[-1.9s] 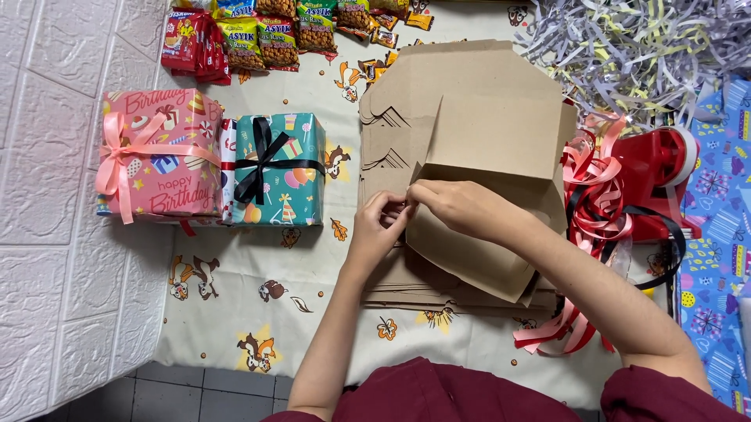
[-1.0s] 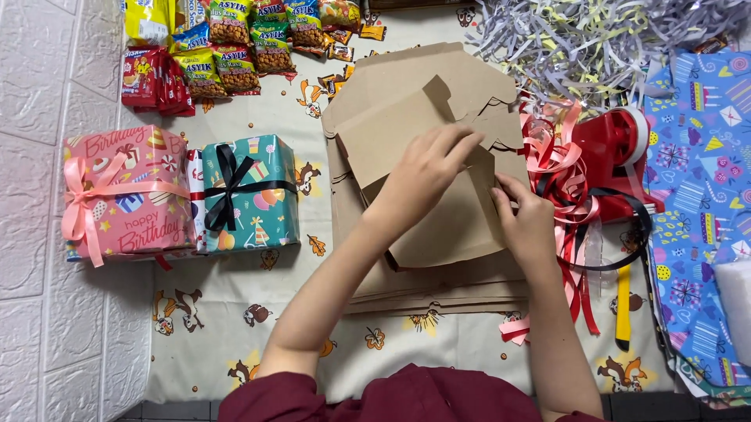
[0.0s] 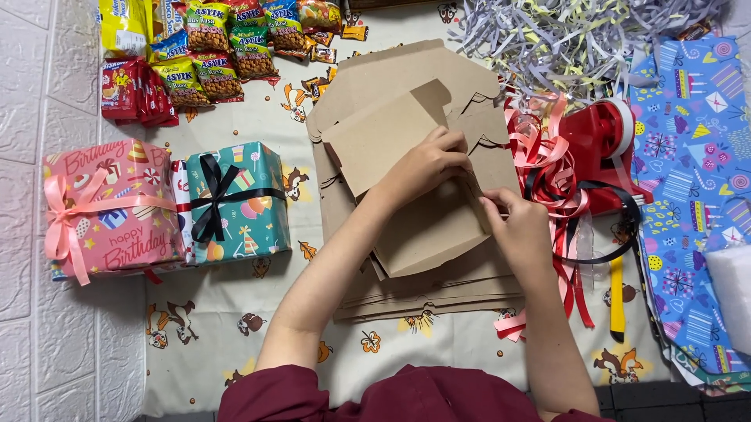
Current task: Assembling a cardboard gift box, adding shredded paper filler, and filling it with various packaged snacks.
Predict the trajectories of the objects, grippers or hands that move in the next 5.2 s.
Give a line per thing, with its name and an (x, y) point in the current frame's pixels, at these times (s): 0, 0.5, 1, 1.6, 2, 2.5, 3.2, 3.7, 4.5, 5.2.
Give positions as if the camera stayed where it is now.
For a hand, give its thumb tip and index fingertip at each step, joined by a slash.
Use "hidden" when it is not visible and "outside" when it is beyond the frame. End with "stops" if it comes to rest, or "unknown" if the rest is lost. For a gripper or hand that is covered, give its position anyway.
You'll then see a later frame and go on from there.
brown cardboard box: (413, 188) (415, 191) (425, 178) (415, 176) (411, 177) (407, 163) stops
handful of shredded paper: hidden hidden hidden hidden hidden (562, 23) outside outside outside (343, 51)
left hand: (467, 173)/(462, 171) (471, 186)/(470, 187) (415, 180)/(425, 173) (363, 217)/(347, 166) (371, 205)/(342, 167) (513, 87)/(523, 79) (571, 10)/outside outside outside (380, 123)/(392, 102)
right hand: (484, 202)/(483, 197) (487, 200)/(485, 195) (490, 198)/(487, 178) (465, 207)/(473, 166) (451, 196)/(472, 162) (571, 30)/outside outside outside (605, 3)/outside (418, 242)/(421, 241)

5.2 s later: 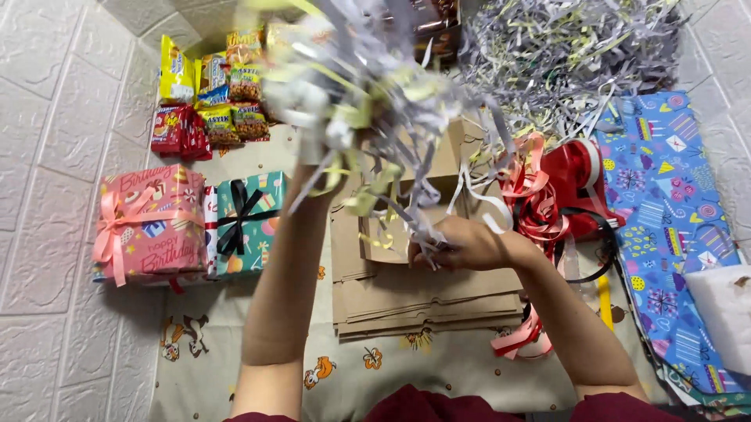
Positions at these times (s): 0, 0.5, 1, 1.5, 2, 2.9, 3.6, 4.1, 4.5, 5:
brown cardboard box: (411, 205) (411, 205) (411, 205) (411, 205) (411, 205) (412, 188) (408, 189) (419, 175) stops
handful of shredded paper: (364, 100) (431, 219) (420, 219) (423, 217) (421, 223) (414, 219) (412, 219) (428, 199) stops
left hand: (393, 156)/(403, 139) (413, 229)/(424, 216) (396, 209)/(392, 185) (380, 231)/(398, 201) (405, 234)/(422, 207) (369, 199)/(385, 177) (351, 201)/(364, 191) (254, 170)/(263, 188) (212, 143)/(236, 161) (223, 136)/(241, 152)
right hand: (427, 257)/(429, 258) (476, 173)/(485, 122) (540, 118)/(536, 106) (430, 184)/(425, 184) (439, 218)/(429, 216) (418, 233)/(416, 211) (419, 219)/(410, 207) (260, 107)/(250, 100) (189, 93)/(179, 96) (183, 103)/(179, 99)

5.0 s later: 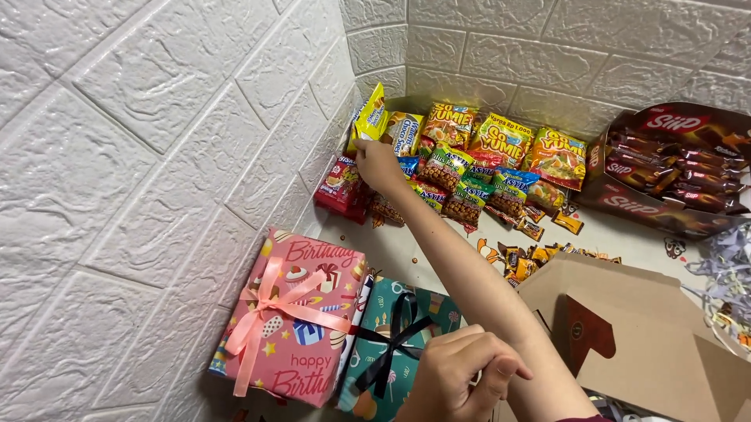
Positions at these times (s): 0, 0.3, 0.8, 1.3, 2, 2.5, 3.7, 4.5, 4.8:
brown cardboard box: (645, 369) (645, 369) (645, 369) (645, 369) (645, 369) (645, 369) outside outside outside
yellow Walens Choco Soes packet: (368, 120) (378, 119) (538, 212) outside outside outside outside outside outside
So Yumie noodle snack packet: (556, 158) (556, 158) (556, 158) (556, 158) (556, 158) (556, 158) (556, 158) (556, 158) (550, 173)
left hand: (517, 357)/(520, 380) (524, 369)/(524, 386) (509, 361)/(529, 361) outside outside outside outside (634, 421)/outside outside
right hand: (360, 155)/(355, 144) (391, 135)/(387, 117) (636, 266)/(593, 233) outside outside outside outside (625, 226)/(625, 225) (561, 201)/(544, 165)

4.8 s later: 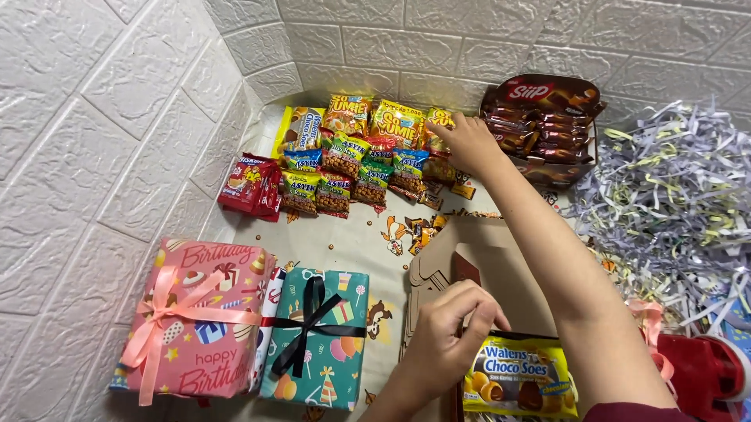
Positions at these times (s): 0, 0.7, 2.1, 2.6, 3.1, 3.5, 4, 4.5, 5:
brown cardboard box: (516, 340) (516, 340) (516, 340) (516, 340) (500, 339) (491, 328) (493, 318) (484, 322) (484, 322)
So Yumie noodle snack packet: (440, 129) (470, 106) (587, 390) (547, 365) (523, 380) (507, 365) (518, 365) (521, 374) (521, 374)
left hand: (492, 311)/(500, 329) (463, 281)/(480, 300) outside/(586, 379) outside/(503, 405) outside/(449, 380) outside/(452, 376) outside/(449, 378) (519, 364)/(524, 371) (478, 335)/(490, 346)
right hand: (452, 153)/(429, 122) (484, 136)/(471, 99) (668, 395)/(650, 400) (580, 341)/(574, 351) (538, 383)/(544, 358) (513, 407)/(517, 364) (538, 419)/(536, 373) (615, 196)/(608, 185) (500, 122)/(508, 110)

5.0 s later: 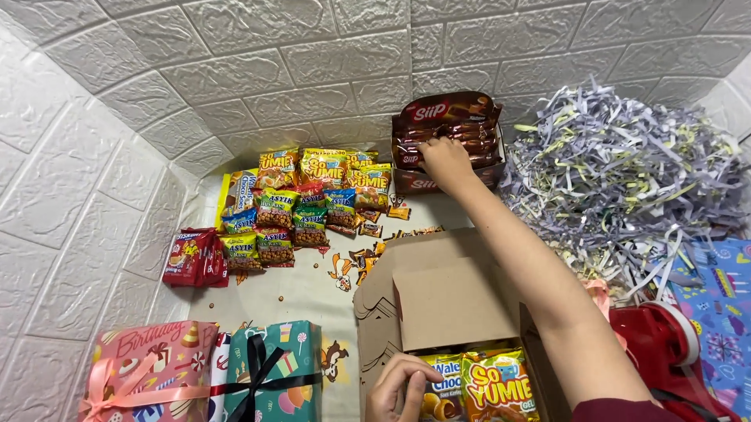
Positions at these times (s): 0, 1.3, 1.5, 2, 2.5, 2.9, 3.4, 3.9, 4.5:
brown cardboard box: (464, 346) (469, 352) (472, 355) (471, 357) (473, 364) stops
So Yumie noodle snack packet: (499, 387) (499, 387) (499, 387) (499, 387) (499, 387) (499, 387) (503, 388) (509, 410) outside
brown Siip snack bar: (425, 150) outside outside (444, 417) outside outside outside outside outside
left hand: (420, 375)/(435, 382) outside outside outside outside outside outside outside outside/(453, 413)
right hand: (424, 163)/(427, 152) outside/(485, 367) (496, 417)/(470, 353) (449, 381)/(438, 373) outside/(473, 403) outside (504, 414)/outside outside outside/(476, 383)

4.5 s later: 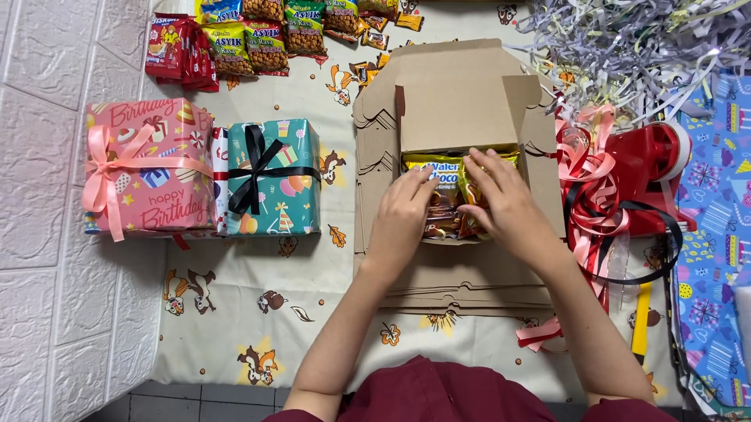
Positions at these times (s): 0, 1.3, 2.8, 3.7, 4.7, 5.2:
So Yumie noodle snack packet: (483, 193) (479, 169) stops
brown Siip snack bar: (440, 218) (424, 222) stops
blue Asyik snack packet: (340, 16) (340, 16) (419, 178) (398, 174) (243, 90) (243, 90)
red biscuit packet: (165, 46) (165, 46) (165, 46) (165, 46) (167, 39) (194, 9)
left hand: (429, 194)/(438, 180) (379, 116)/(386, 120) (380, 113)/(395, 118) (363, 123)/(365, 120) (215, 83)/(241, 95) (211, 76)/(220, 56)
right hand: (459, 206)/(464, 157) outside (437, 198)/(426, 155) (410, 200)/(404, 144) (185, 58)/(149, 35) (214, 20)/outside

